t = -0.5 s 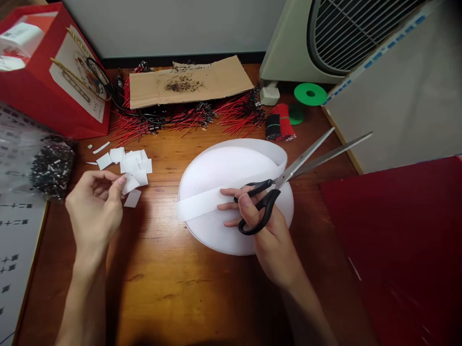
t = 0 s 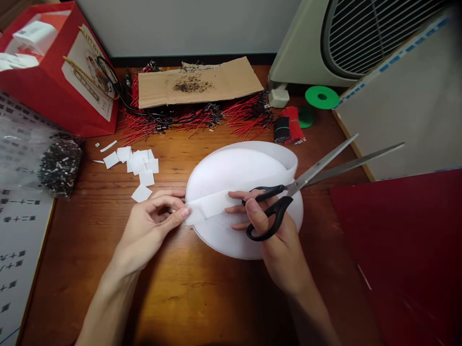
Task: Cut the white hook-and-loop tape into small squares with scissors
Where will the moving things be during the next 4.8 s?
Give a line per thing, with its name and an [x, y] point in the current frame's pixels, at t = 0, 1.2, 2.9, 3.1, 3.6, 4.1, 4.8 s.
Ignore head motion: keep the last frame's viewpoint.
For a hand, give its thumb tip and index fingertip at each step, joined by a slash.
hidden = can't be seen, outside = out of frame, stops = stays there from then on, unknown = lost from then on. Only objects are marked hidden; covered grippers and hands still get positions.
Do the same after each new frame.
black-handled scissors: [292, 188] [290, 190] hidden [232, 256] [229, 253] stops
white tape square: [194, 213] [189, 215] [189, 200] [203, 209] [206, 215] stops
left hand: [190, 210]/[181, 218] [193, 204]/[188, 207] [208, 196]/[196, 187] [220, 205]/[204, 192] [219, 210]/[209, 206] [221, 213]/[208, 210] [227, 216]/[215, 210]

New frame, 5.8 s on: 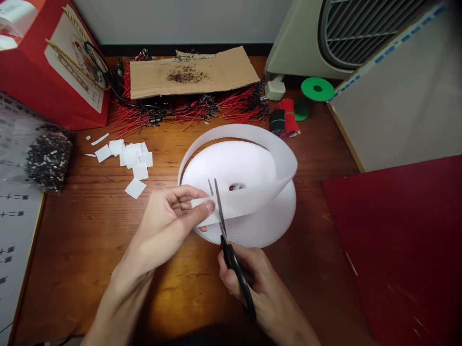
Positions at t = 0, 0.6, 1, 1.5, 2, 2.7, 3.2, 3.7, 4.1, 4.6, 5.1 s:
black-handled scissors: [224, 235] [223, 234] [223, 233] [225, 242] [222, 237] [214, 233] [218, 235] [218, 233] [221, 230] stops
white tape square: [204, 211] [205, 213] [205, 214] [206, 223] [204, 219] [201, 214] [202, 213] [203, 213] [206, 215] [206, 217] [207, 220]
left hand: [230, 214]/[217, 205] [227, 214]/[217, 208] [227, 213]/[216, 208] [225, 214]/[221, 217] [223, 213]/[218, 214] [215, 200]/[209, 213] [223, 201]/[213, 214] [216, 202]/[214, 213] [222, 202]/[220, 214] [221, 205]/[220, 218] [223, 208]/[219, 219]
right hand: [217, 266]/[230, 283] [213, 265]/[231, 284] [217, 266]/[232, 286] [231, 286]/[212, 283] [214, 273]/[224, 292] [197, 266]/[196, 264] [202, 268]/[209, 276] [202, 263]/[207, 273] [212, 264]/[216, 277] [205, 261]/[222, 278] [207, 263]/[214, 277]

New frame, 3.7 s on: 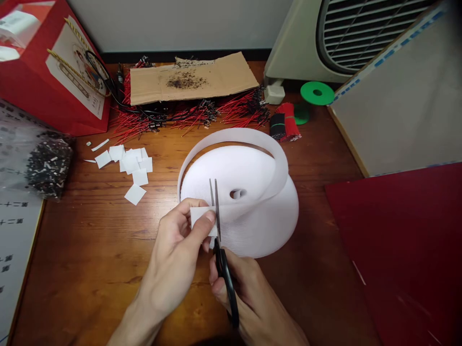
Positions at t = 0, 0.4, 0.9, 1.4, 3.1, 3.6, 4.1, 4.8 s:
black-handled scissors: [219, 241] [222, 238] [222, 240] [223, 241] hidden [242, 331] [337, 235] [255, 192]
white tape square: [203, 221] [206, 223] [206, 225] [207, 229] [155, 246] [171, 241] [185, 236] [197, 220]
white tape square: hidden hidden hidden [209, 233] [129, 183] stops
left hand: [216, 209]/[214, 220] [222, 210]/[221, 223] [221, 213]/[221, 226] [223, 216]/[220, 228] [158, 232]/[149, 238] [214, 279]/[218, 304] [193, 222]/[183, 229] [199, 216]/[194, 206]
right hand: [203, 274]/[208, 283] [213, 275]/[217, 287] [205, 272]/[223, 290] [207, 275]/[215, 288] unknown

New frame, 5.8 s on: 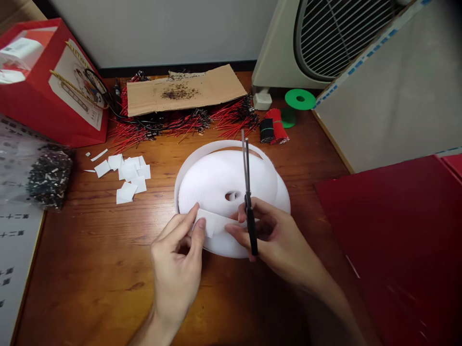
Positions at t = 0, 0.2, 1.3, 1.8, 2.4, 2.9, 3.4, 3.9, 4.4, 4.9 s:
black-handled scissors: [248, 200] [247, 194] [307, 181] [258, 228] [222, 262] [218, 255] [216, 251] [215, 249] [214, 248] [218, 246]
white tape square: [204, 225] [204, 224] [196, 224] [184, 211] [196, 219] [198, 218] [195, 219] [194, 217] [194, 216] [199, 215]
left hand: [206, 220]/[205, 204] [206, 220]/[202, 202] [208, 217]/[204, 222] [193, 205]/[191, 209] [205, 212]/[204, 215] [209, 210]/[207, 214] [206, 210]/[208, 214] [203, 208]/[202, 217] [200, 206]/[198, 230] [207, 208]/[206, 232]
right hand: [218, 233]/[237, 224] [214, 230]/[236, 224] [291, 203]/[268, 220] unknown

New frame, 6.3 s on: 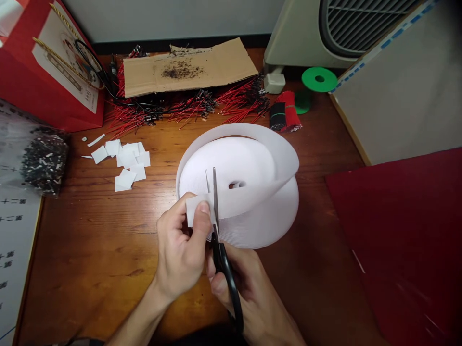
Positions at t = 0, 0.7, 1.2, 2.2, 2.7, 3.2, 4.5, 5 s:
black-handled scissors: [217, 235] [214, 230] [218, 233] [217, 230] [217, 230] [210, 230] [215, 252] hidden
white tape square: [199, 210] [197, 212] [199, 216] [196, 217] [196, 218] hidden hidden [204, 225]
white tape square: hidden hidden hidden [198, 223] [199, 222] [139, 187] [133, 183] [133, 183]
left hand: [205, 201]/[200, 234] [203, 202]/[196, 232] [206, 204]/[200, 237] [205, 204]/[197, 239] [205, 205]/[199, 238] [142, 187]/[145, 185] [195, 226]/[185, 234] [192, 216]/[194, 215]
right hand: [204, 270]/[220, 286] [208, 263]/[217, 286] [205, 269]/[214, 281] [215, 281]/[211, 277] [215, 286]/[214, 286] [201, 274]/[210, 279] [267, 315]/[235, 340] unknown

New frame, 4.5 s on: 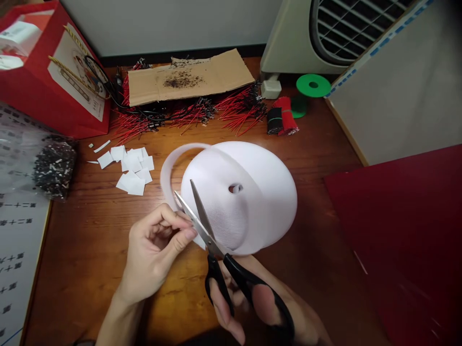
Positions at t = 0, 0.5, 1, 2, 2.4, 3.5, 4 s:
black-handled scissors: [214, 250] hidden hidden [251, 191] [247, 194] [238, 199] [258, 249]
white tape square: hidden [205, 225] [197, 218] [199, 219] [199, 219] [194, 227] [184, 220]
left hand: [196, 226]/[186, 234] [193, 217]/[194, 216] [199, 213]/[196, 206] [200, 214]/[197, 207] [203, 214]/[188, 199] [199, 220]/[185, 227] [191, 210]/[192, 215]

